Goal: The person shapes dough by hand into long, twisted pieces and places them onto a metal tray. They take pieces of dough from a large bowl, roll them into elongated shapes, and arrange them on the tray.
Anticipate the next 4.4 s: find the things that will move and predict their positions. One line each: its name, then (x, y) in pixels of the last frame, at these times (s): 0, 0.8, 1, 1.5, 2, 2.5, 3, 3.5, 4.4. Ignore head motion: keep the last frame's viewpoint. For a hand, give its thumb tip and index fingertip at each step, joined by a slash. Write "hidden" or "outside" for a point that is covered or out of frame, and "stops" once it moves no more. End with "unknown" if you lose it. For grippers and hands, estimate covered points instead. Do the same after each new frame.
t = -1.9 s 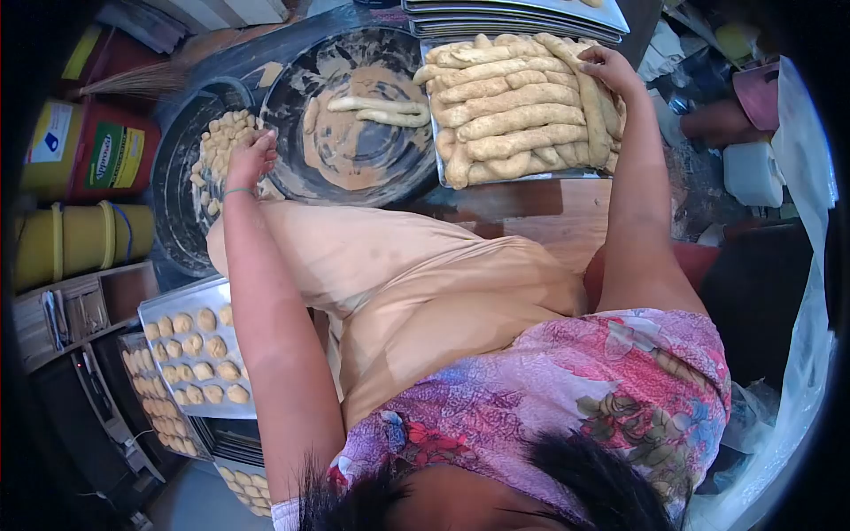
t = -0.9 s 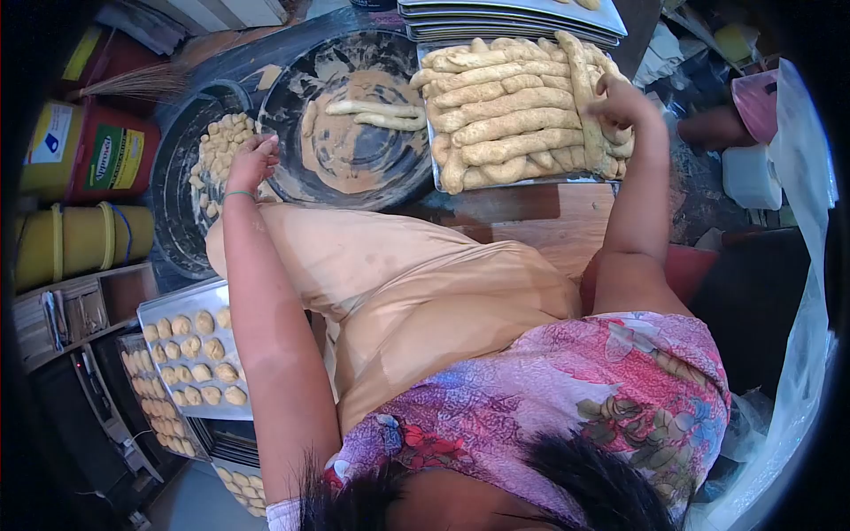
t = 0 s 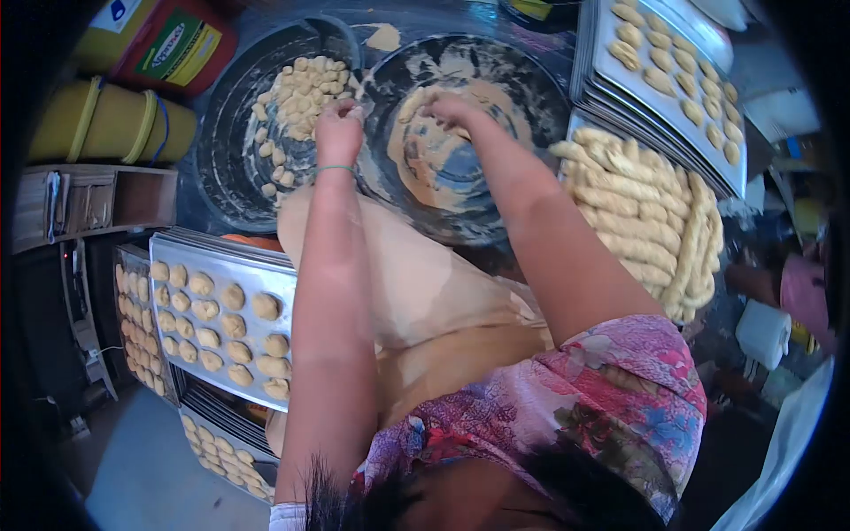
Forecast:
short dough piece: (410, 106) (398, 115) (377, 77) (414, 160) (420, 205) (591, 217) (695, 234) hidden hidden
left hand: (359, 109)/(354, 104) (341, 63)/(339, 59) (341, 64)/(336, 66) (389, 63)/(417, 66) (349, 88)/(365, 98) (368, 109)/(371, 117) (380, 117)/(372, 119) (371, 84)/(360, 85) (323, 57)/(328, 56)
right hand: (421, 118)/(424, 107) (402, 114)/(402, 104) (401, 84)/(400, 78) (388, 69)/(402, 44) (380, 165)/(382, 135) (688, 208)/(692, 185) (571, 144)/(572, 108) (420, 147)/(426, 131) (397, 135)/(399, 124)

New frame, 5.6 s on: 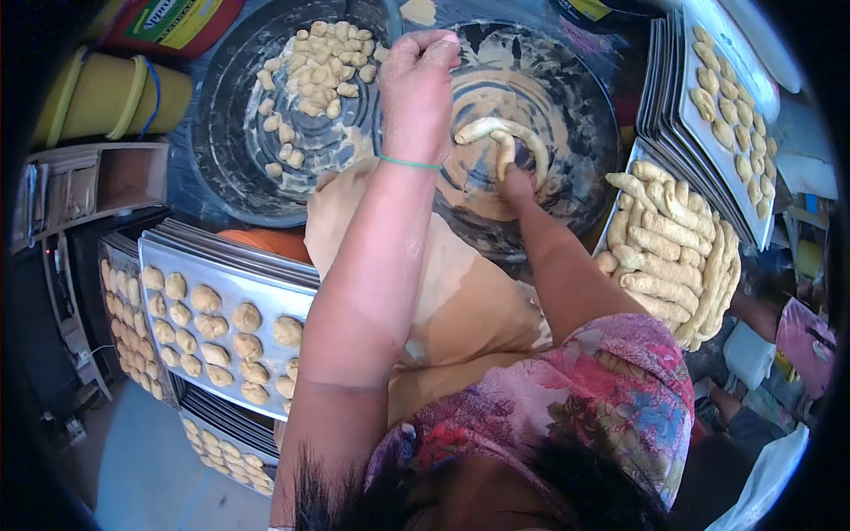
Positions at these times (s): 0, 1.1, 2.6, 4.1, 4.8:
long folded pale dough rope: (521, 142) (501, 148) (461, 145) (489, 168) (487, 193)
left hand: (452, 42)/(452, 38) (457, 48)/(457, 47) (470, 56)/(472, 55) (471, 57)/(472, 61) (460, 65)/(460, 65)
right hand: (503, 183)/(511, 173) (453, 174)/(449, 167) (449, 132)/(447, 122) (463, 128)/(470, 121) (490, 221)/(490, 220)

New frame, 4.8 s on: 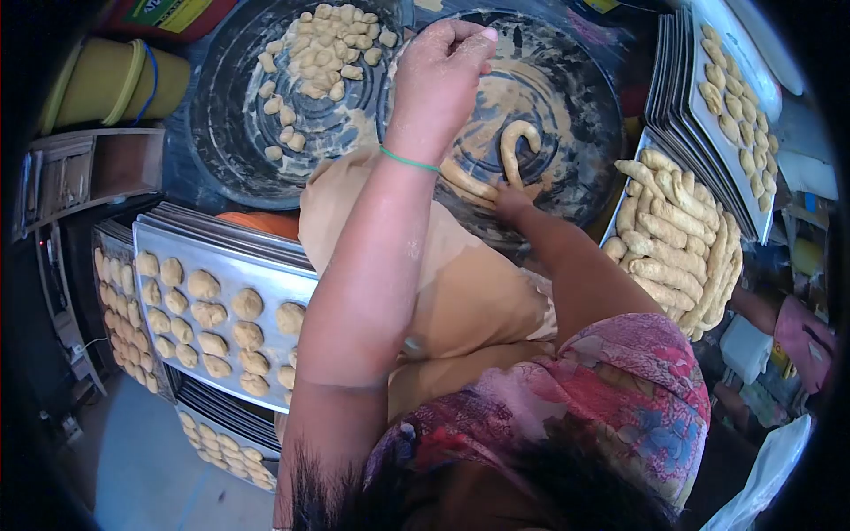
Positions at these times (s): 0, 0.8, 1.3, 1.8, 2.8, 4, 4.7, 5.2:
long folded pale dough rope: (491, 179) (508, 157) (508, 153) (497, 116) (509, 171) (571, 11) (667, 508) (734, 282)
left hand: (492, 38)/(489, 40) (501, 42)/(495, 46) (494, 46)/(485, 53) (458, 24)/(506, 39) (568, 139)/(567, 134) unknown
right hand: (495, 207)/(496, 205) (455, 181)/(456, 173) (446, 185)/(442, 176) (489, 79)/(502, 58) (531, 3)/outside (476, 193)/(482, 169) (730, 297)/(744, 286) (695, 333)/(696, 315)

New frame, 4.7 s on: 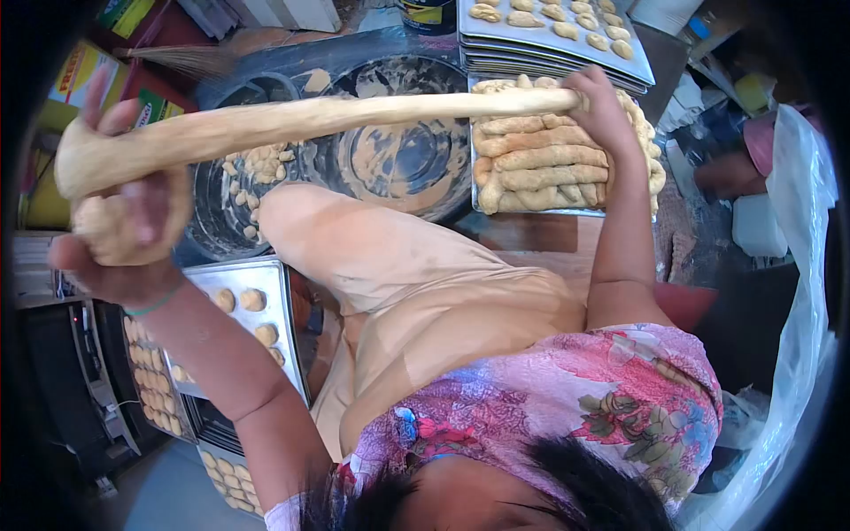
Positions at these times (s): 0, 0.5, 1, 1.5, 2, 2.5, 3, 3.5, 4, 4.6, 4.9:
long folded pale dough rope: (246, 126) (531, 83) (592, 127) (563, 117) (558, 118) (567, 119) (564, 115) (570, 127) (569, 127) (555, 118) (567, 112)
left hand: (65, 264)/(120, 86) (572, 121)/(559, 72) (575, 132)/(563, 122) (498, 187)/(492, 162) (470, 181)/(460, 166) (467, 186)/(457, 174) (466, 194)/(458, 181) (469, 195)/(460, 181) (470, 195)/(462, 182) (466, 194)/(459, 183) (459, 193)/(450, 180)
right hand: (570, 108)/(566, 85) (617, 187)/(602, 170) (608, 129)/(611, 109) (569, 70)/(573, 69) (575, 67)/(582, 62) (568, 120)/(566, 112) (555, 164)/(550, 121) (589, 139)/(591, 118) (589, 127)/(595, 110) (541, 121)/(547, 95) (556, 109)/(569, 85)

